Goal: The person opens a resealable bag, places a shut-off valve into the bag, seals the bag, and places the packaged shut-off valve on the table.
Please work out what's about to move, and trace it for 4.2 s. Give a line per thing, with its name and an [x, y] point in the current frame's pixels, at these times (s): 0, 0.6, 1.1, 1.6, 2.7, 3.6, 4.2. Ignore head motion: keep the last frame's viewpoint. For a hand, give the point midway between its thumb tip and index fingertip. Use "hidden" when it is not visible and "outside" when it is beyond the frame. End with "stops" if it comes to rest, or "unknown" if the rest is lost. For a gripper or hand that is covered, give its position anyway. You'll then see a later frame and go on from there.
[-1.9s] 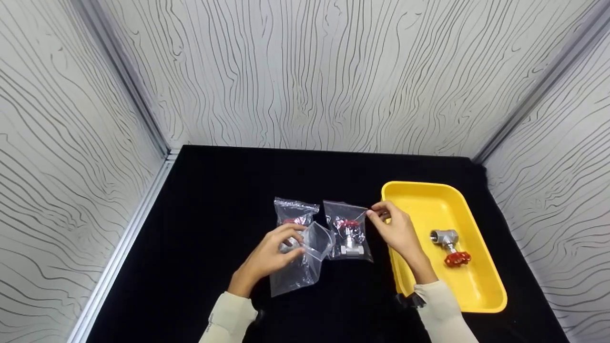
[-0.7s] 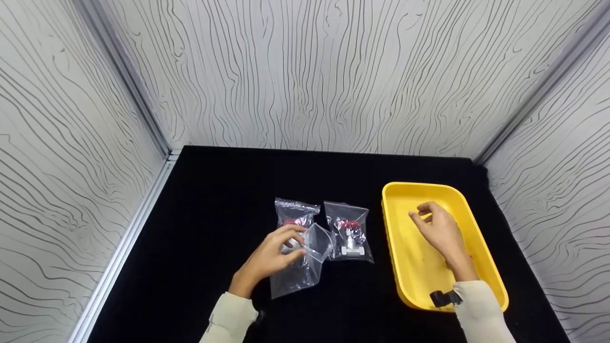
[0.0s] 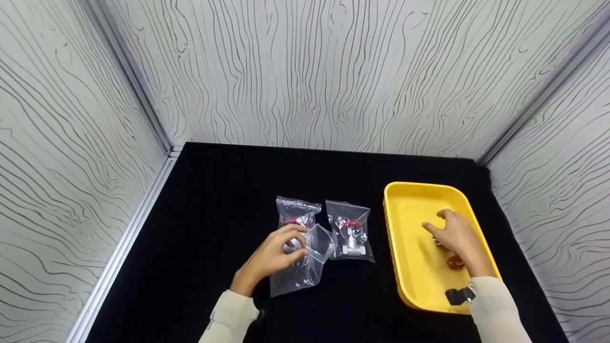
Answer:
metal shut-off valve with red handwheel: [451, 251] [451, 251] [450, 250] [450, 248] [450, 247] [450, 245] [444, 239]
right hand: [437, 227] [447, 233] [453, 236] [449, 247] [446, 254] [447, 253] [443, 243]

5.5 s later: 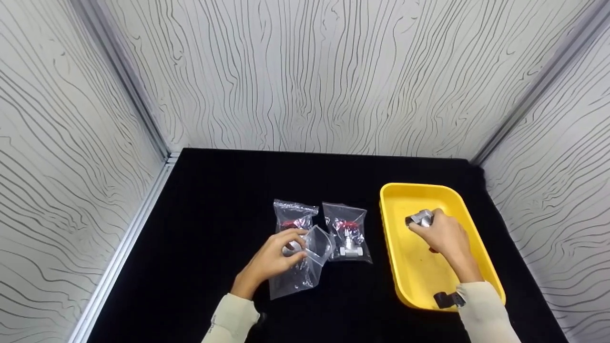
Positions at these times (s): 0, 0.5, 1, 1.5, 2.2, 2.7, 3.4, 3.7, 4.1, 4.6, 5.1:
metal shut-off valve with red handwheel: [425, 227] [418, 227] [411, 227] [400, 228] [380, 228] [365, 230] [349, 235] [343, 239] [339, 244] [335, 251] [334, 256]
left hand: [311, 260] [313, 260] [313, 260] [313, 261] [316, 262] [316, 263] [317, 262] [318, 263] [320, 264] [322, 266] [324, 270]
right hand: [425, 231] [418, 232] [409, 231] [399, 232] [379, 235] [365, 239] [349, 243] [344, 248] [341, 255] [337, 263] [336, 267]

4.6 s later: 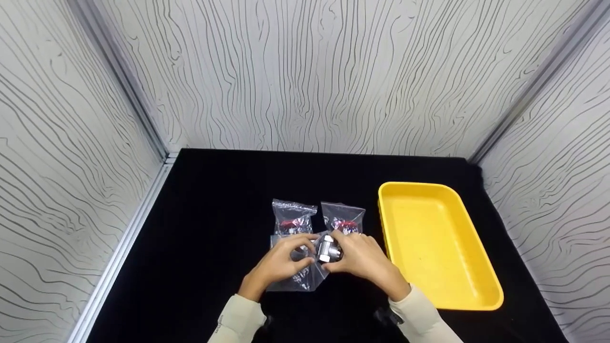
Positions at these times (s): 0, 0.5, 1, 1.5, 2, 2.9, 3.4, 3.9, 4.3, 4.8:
metal shut-off valve with red handwheel: [334, 251] [333, 255] [330, 257] [329, 259] [326, 260] stops
clear resealable plastic bag: [299, 264] [300, 265] [300, 268] [299, 267] [303, 271] [310, 278] stops
left hand: [321, 265] [323, 269] [325, 273] [324, 273] [325, 275] [327, 278] [326, 275] [323, 266] [323, 257] [326, 255]
right hand: [336, 263] [334, 266] [336, 270] [337, 272] [331, 270] [332, 270] [327, 270] [328, 272] [333, 271] [338, 279]

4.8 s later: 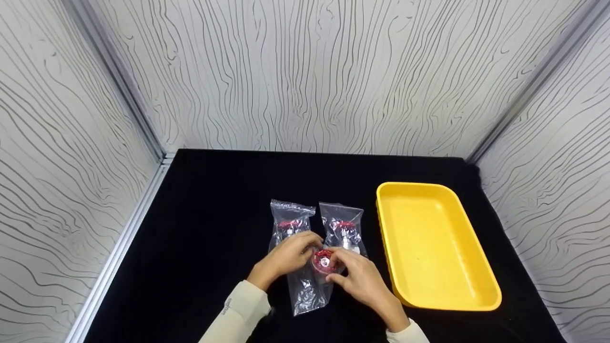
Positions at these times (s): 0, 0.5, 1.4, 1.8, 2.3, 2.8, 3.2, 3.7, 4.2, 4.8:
clear resealable plastic bag: [311, 281] [312, 282] [314, 281] [315, 277] [315, 269] [314, 262] [315, 251] [316, 250] [315, 249] [312, 252]
left hand: [324, 256] [322, 257] [313, 254] [310, 251] [307, 246] stops
right hand: [337, 280] [339, 279] [342, 269] [345, 260] [343, 252] [343, 246] [344, 245] [347, 243] [346, 245] [314, 241]

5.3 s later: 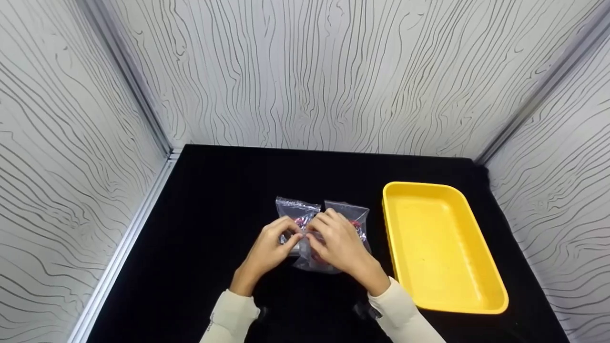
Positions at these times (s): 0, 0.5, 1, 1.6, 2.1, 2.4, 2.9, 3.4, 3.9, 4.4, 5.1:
right hand: [316, 240] [317, 242] [315, 242] [315, 242] [319, 242] [318, 242] [324, 242] [324, 242] [332, 243] [331, 243] [337, 244]

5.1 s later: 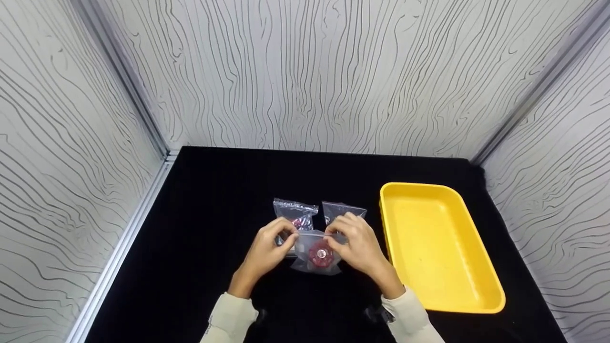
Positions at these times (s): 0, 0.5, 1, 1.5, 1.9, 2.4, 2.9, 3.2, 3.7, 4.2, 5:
left hand: [305, 243] [305, 242] [305, 242] [305, 241] [305, 241] [304, 241] [305, 242] [304, 242] [304, 241] [310, 246] [324, 265]
right hand: [334, 244] [336, 244] [341, 245] [346, 245] [350, 247] [353, 246] [357, 246] [356, 244] [341, 251] [335, 259] [333, 263]

